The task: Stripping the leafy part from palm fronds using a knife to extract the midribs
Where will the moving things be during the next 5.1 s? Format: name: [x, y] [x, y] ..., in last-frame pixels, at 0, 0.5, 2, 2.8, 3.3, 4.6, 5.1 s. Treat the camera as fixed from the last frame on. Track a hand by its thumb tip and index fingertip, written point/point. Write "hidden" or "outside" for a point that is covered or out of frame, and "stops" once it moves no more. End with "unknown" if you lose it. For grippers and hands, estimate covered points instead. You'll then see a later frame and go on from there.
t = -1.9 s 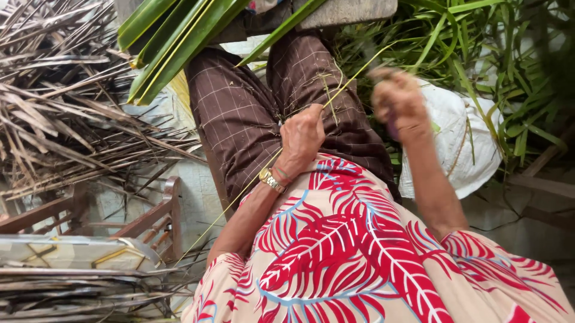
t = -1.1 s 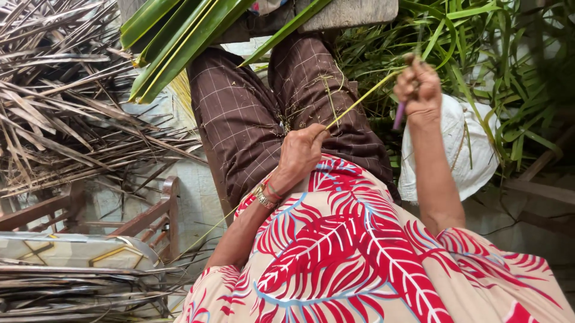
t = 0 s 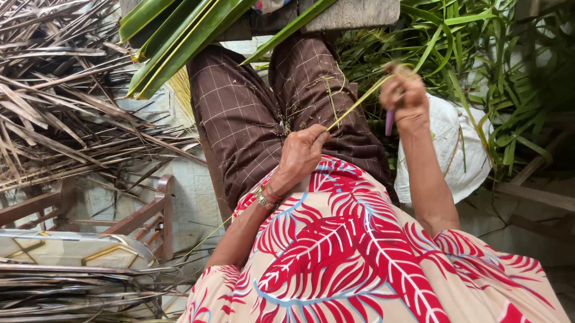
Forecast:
purple-handled knife: [394, 85] [367, 95] [429, 104] [377, 74] [341, 76] [344, 83] [345, 85]
thin yellow palm midrib: [310, 144] [293, 104] [162, 125] hidden hidden hidden hidden
palm leaflet with yellow midrib: [292, 27] [292, 27] [292, 27] outside outside [338, 19] [333, 25]
left hand: [323, 135]/[329, 137] [278, 112]/[279, 109] [178, 146]/[173, 138] [282, 40]/[279, 46] [303, 56]/[302, 57] [314, 63]/[313, 60] [315, 63]/[315, 52]
right hand: [399, 69]/[392, 67] [365, 95]/[362, 89] [425, 87]/[432, 111] [374, 79]/[374, 74] [344, 86]/[342, 79] [347, 92]/[344, 88] [345, 92]/[342, 92]

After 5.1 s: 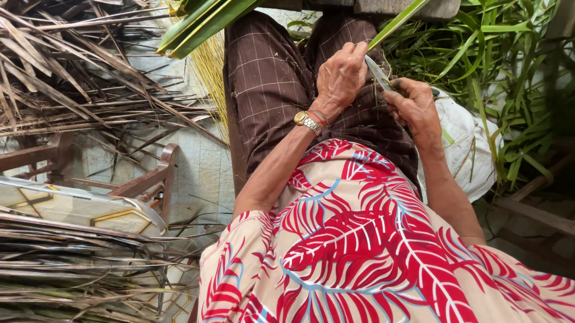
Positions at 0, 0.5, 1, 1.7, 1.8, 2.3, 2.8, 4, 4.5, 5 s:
purple-handled knife: [388, 88] [380, 84] [382, 84] [385, 52] [416, 35] [500, 82] [438, 70] [492, 51] [394, 80] [378, 88]
palm leaflet with yellow midrib: [397, 22] [378, 22] [374, 23] [393, 34] [400, 41] [364, 34] [423, 46] [402, 33] [399, 35] [400, 46]
left hand: [358, 59]/[362, 47] [351, 56]/[352, 50] [352, 52]/[351, 51] [362, 73]/[363, 65] [353, 76]/[355, 71] [345, 65]/[345, 62] [396, 80]/[397, 73] [427, 65]/[432, 55] [378, 70]/[383, 73] [371, 77]/[379, 84]
right hand: [387, 95]/[384, 94] [380, 92]/[378, 89] [380, 92]/[377, 86] [387, 64]/[385, 61] [415, 44]/[412, 42] [551, 59]/[534, 42] [428, 63]/[431, 55] [497, 31]/[498, 39] [391, 91]/[393, 69] [377, 96]/[380, 75]

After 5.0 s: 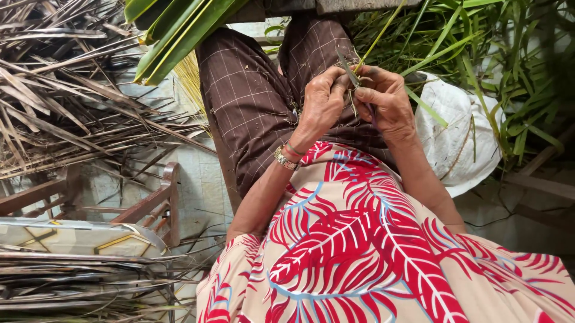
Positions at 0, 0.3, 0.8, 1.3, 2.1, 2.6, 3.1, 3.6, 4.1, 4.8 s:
purple-handled knife: [356, 84] [378, 72] [391, 68] [422, 53] [349, 88] [354, 94] [377, 70] [401, 57] [450, 56] [360, 90]
palm leaflet with yellow midrib: [377, 38] [378, 44] [368, 61] [341, 74] [360, 40] [369, 39] [370, 54] [360, 68] [319, 62] [378, 42]
left hand: [345, 75]/[354, 81] [342, 95]/[347, 102] [298, 122]/[302, 132] [242, 136]/[245, 143] [316, 87]/[319, 88] [339, 80]/[343, 84] [326, 110]/[325, 111] [287, 136]/[287, 135] [252, 129]/[251, 127] [346, 89]/[348, 87]
right hand: [355, 92]/[356, 71] [376, 68]/[374, 50] [394, 50]/[393, 36] [430, 26]/[431, 18] [352, 93]/[354, 73] [353, 89]/[353, 70] [379, 56]/[373, 40] [406, 34]/[401, 21] [462, 21]/[463, 12] [362, 81]/[360, 68]

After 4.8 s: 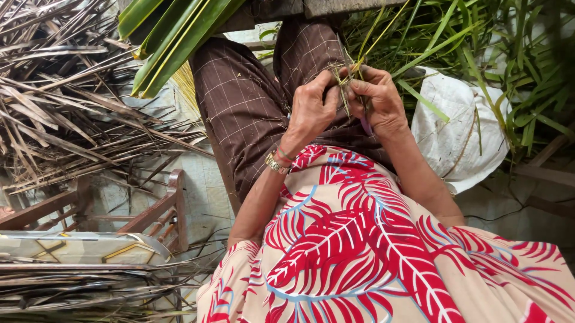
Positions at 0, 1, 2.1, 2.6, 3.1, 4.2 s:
purple-handled knife: [353, 90] [436, 34] [362, 82] [375, 71] [396, 63] [383, 80]
palm leaflet with yellow midrib: [367, 40] [243, 76] [264, 103] [312, 101] [310, 120] [318, 99]
left hand: [337, 90]/[339, 87] [251, 110]/[249, 104] [336, 86]/[331, 84] [326, 95]/[330, 98] [336, 103]/[337, 103] [332, 88]/[333, 87]
right hand: [354, 81]/[351, 68] [431, 32]/[434, 29] [365, 73]/[360, 67] [371, 74]/[364, 60] [397, 47]/[391, 45] [383, 74]/[377, 51]

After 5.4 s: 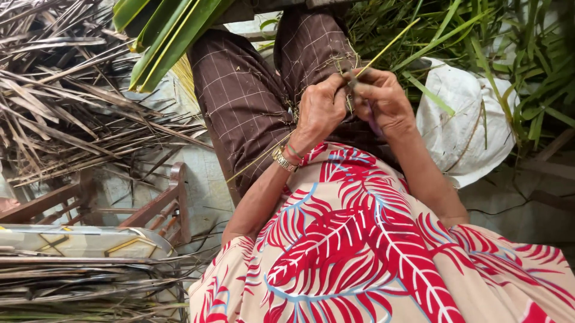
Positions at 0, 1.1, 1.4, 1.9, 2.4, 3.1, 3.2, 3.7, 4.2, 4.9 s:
purple-handled knife: [358, 97] [364, 95] [386, 73] [401, 51] [373, 68] [378, 70] [379, 69] [376, 70] [373, 70] [366, 69]
palm leaflet with yellow midrib: [328, 96] [323, 102] [310, 125] [259, 91] [109, 161] [172, 112] hidden hidden hidden hidden
broad green palm leaflet: hidden hidden hidden hidden hidden hidden hidden [208, 16] [221, 6] [179, 33]
green palm leaflet: hidden hidden hidden hidden hidden hidden hidden [164, 46] [164, 46] [204, 25]
left hand: [344, 90]/[351, 85] [335, 94]/[341, 101] [329, 109]/[329, 114] [250, 99]/[247, 101] [118, 155]/[133, 143] [192, 136]/[185, 131] [183, 128]/[174, 125] [167, 69]/[162, 65] [170, 69]/[168, 64] [162, 75]/[160, 74]
right hand: [354, 92]/[351, 75] [359, 87]/[357, 72] [381, 60]/[371, 50] [402, 40]/[397, 32] [368, 62]/[365, 54] [374, 60]/[371, 55] [374, 59]/[372, 54] [371, 62]/[369, 56] [369, 64]/[367, 58] [363, 65]/[361, 59]

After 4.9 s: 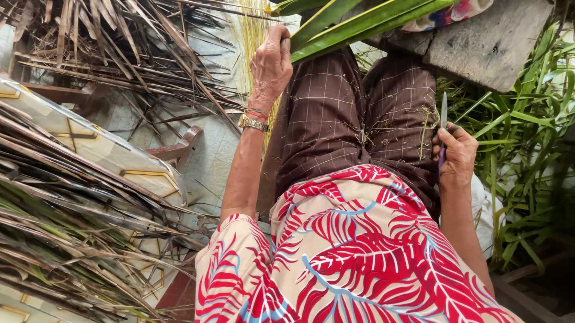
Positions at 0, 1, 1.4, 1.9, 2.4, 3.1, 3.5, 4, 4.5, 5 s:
purple-handled knife: [443, 135] [328, 59] [381, 72] [401, 100] [398, 102] [517, 96] [503, 104] [478, 119] [456, 131] [454, 149]
broad green palm leaflet: [328, 18] [255, 21] [329, 25] [415, 43] [416, 45] [447, 78] [491, 91] [431, 37] [483, 109] [506, 87]
green palm leaflet: [359, 25] [353, 35] [367, 36] stops
narrow green palm leaflet: [386, 23] [398, 34] [412, 52] stops
left hand: [285, 41]/[287, 39] [253, 33]/[253, 27] [310, 50]/[313, 46] [376, 70]/[375, 62] [374, 72]/[372, 68] [346, 98]/[341, 104] [328, 82]/[327, 87] [360, 63]/[361, 68] [451, 123]/[450, 124] [472, 107]/[477, 110]
right hand: [443, 130]/[443, 125] [314, 63]/[310, 45] [381, 81]/[379, 73] [402, 113]/[401, 108] [398, 108]/[398, 106] [532, 68]/[536, 68] unknown

